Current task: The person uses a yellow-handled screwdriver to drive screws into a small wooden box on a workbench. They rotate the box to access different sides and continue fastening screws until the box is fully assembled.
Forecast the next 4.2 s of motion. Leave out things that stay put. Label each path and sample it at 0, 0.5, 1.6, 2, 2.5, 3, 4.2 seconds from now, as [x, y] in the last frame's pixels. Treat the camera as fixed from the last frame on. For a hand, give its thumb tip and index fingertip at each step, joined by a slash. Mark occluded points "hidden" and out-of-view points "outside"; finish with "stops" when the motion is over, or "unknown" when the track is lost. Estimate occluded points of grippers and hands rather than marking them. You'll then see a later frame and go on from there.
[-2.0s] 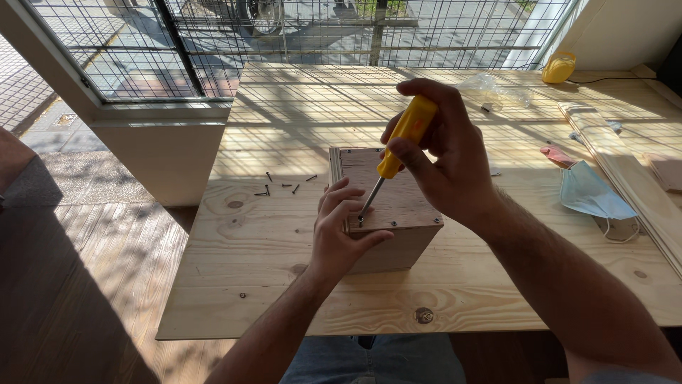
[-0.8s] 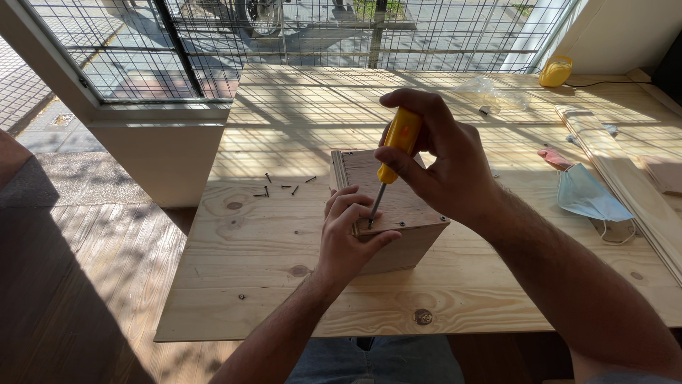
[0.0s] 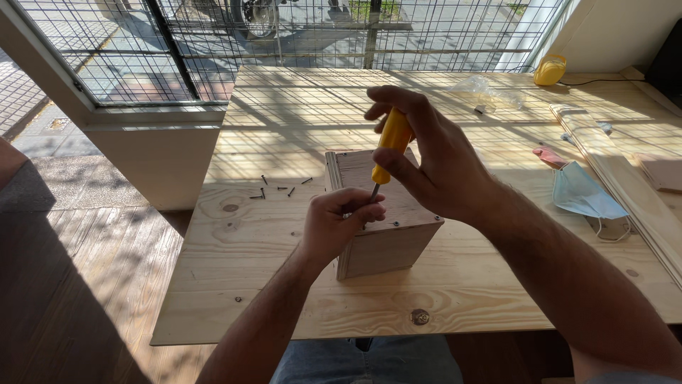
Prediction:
yellow-handled screwdriver: [386, 162] [379, 164] [381, 168] [382, 170] [373, 171] [377, 174] [381, 167]
left hand: [382, 210]/[380, 200] [379, 209]/[383, 200] [375, 214]/[380, 204] [376, 216]/[380, 208] [373, 216]/[372, 212] [369, 214]/[376, 208] [373, 214]/[376, 205]
right hand: [377, 150]/[377, 97] [378, 141]/[358, 106] [361, 156]/[364, 118] [361, 159]/[377, 124] [375, 154]/[344, 122] [370, 160]/[354, 129] [359, 145]/[371, 115]

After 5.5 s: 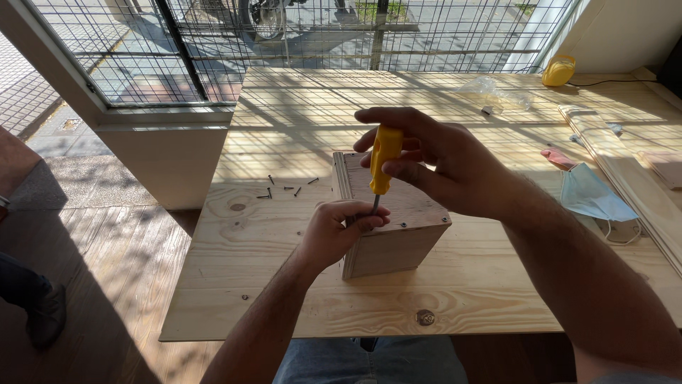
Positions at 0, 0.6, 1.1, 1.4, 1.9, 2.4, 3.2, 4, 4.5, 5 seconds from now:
right hand: [388, 166]/[363, 118] [368, 165]/[395, 128] [372, 164]/[386, 111] [379, 168]/[374, 121] [370, 171]/[377, 126] [370, 153]/[399, 124] [377, 170]/[383, 132] [370, 174]/[386, 133] [370, 179]/[389, 139] [373, 181]/[363, 161]

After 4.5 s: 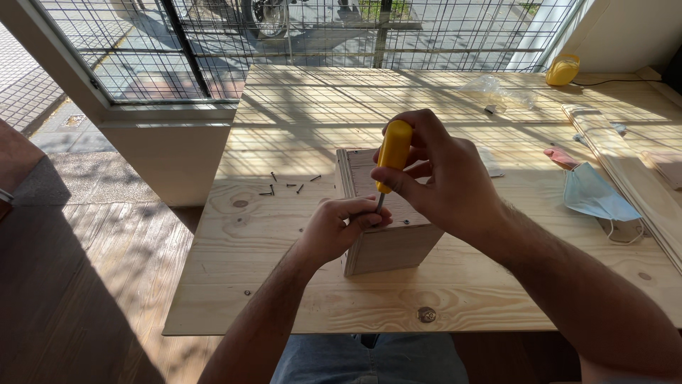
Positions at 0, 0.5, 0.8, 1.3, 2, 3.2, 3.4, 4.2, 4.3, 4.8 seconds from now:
yellow-handled screwdriver: [388, 171] [385, 169] [383, 168] [468, 238] [457, 196] [462, 241] [472, 218] [440, 187] [440, 187] [465, 251]
small wooden box: [393, 212] [393, 212] [393, 212] [393, 212] [396, 208] [397, 219] [402, 230] [387, 212] stops
left hand: [379, 215]/[388, 216] [382, 216]/[389, 217] [379, 215]/[386, 217] [355, 267]/[331, 217] [358, 194]/[341, 191] [360, 248]/[341, 210] [372, 227]/[341, 184] [354, 172]/[333, 163] [354, 174]/[333, 164] [331, 175]/[339, 165]
right hand: [374, 176]/[392, 136] [376, 178]/[366, 158] [370, 173]/[378, 146] [449, 248]/[445, 228] [432, 183]/[434, 188] [436, 233]/[444, 207] [445, 200]/[449, 197] [412, 159]/[422, 172] [411, 160]/[421, 172] [444, 229]/[434, 224]

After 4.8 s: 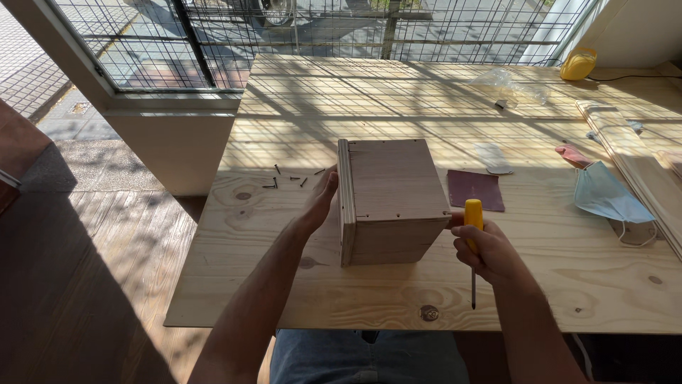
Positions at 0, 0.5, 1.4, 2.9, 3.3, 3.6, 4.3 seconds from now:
yellow-handled screwdriver: [473, 245] [464, 271] [491, 286] [478, 238] [485, 229] [576, 195] [531, 170]
small wooden box: [391, 203] [393, 218] stops
small dark screw: [294, 178] [294, 178] hidden hidden [453, 233] hidden hidden
left hand: [338, 165]/[346, 155] [316, 179]/[340, 183] [351, 189]/[375, 178] [426, 253]/[433, 226] [452, 251]/[455, 230] [456, 238]/[450, 234] [453, 238]/[453, 234]
right hand: [451, 223]/[442, 217] [437, 259]/[438, 259] [461, 260]/[466, 246] [466, 243]/[466, 237] [459, 238]/[469, 228] [584, 187]/[551, 179] [530, 162]/[516, 154]

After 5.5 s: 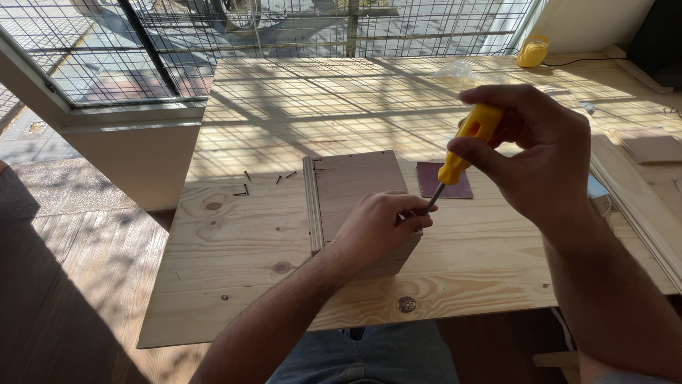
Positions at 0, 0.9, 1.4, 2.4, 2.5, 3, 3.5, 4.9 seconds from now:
yellow-handled screwdriver: [458, 160] [445, 160] [443, 167] [453, 166] [457, 164] [465, 166] [459, 166] [461, 182]
left hand: [430, 221]/[432, 212] [424, 219]/[432, 215] [410, 243]/[414, 228] [418, 233]/[415, 224] stops
right hand: [445, 142]/[467, 97] [458, 142]/[439, 92] [454, 157]/[431, 107] [431, 156]/[458, 107] [444, 150]/[463, 93] [463, 131]/[471, 97] [477, 154]/[459, 96] [463, 171]/[451, 151]

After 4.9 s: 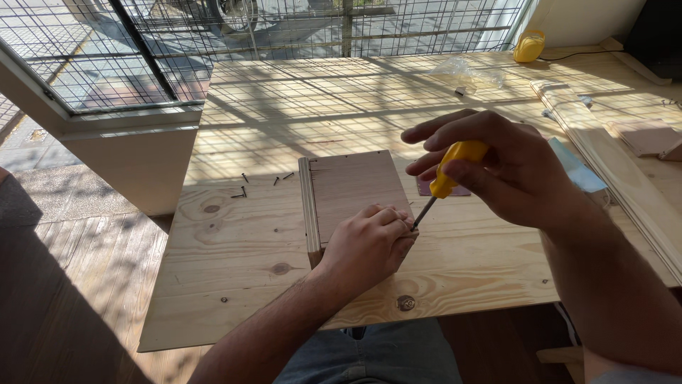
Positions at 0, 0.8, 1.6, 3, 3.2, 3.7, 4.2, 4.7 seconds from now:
yellow-handled screwdriver: [448, 179] [433, 168] [431, 170] [431, 172] [447, 164] [433, 168] stops
left hand: [412, 236]/[410, 227] [428, 218]/[424, 220] [419, 215]/[430, 218] [417, 222]/[418, 220] stops
right hand: [449, 168]/[436, 148] [464, 114]/[424, 118] [456, 137]/[438, 119] [454, 156]/[425, 116] [435, 130]/[458, 104] [417, 149]/[433, 115] [419, 147]/[432, 104] [440, 151]/[431, 102]

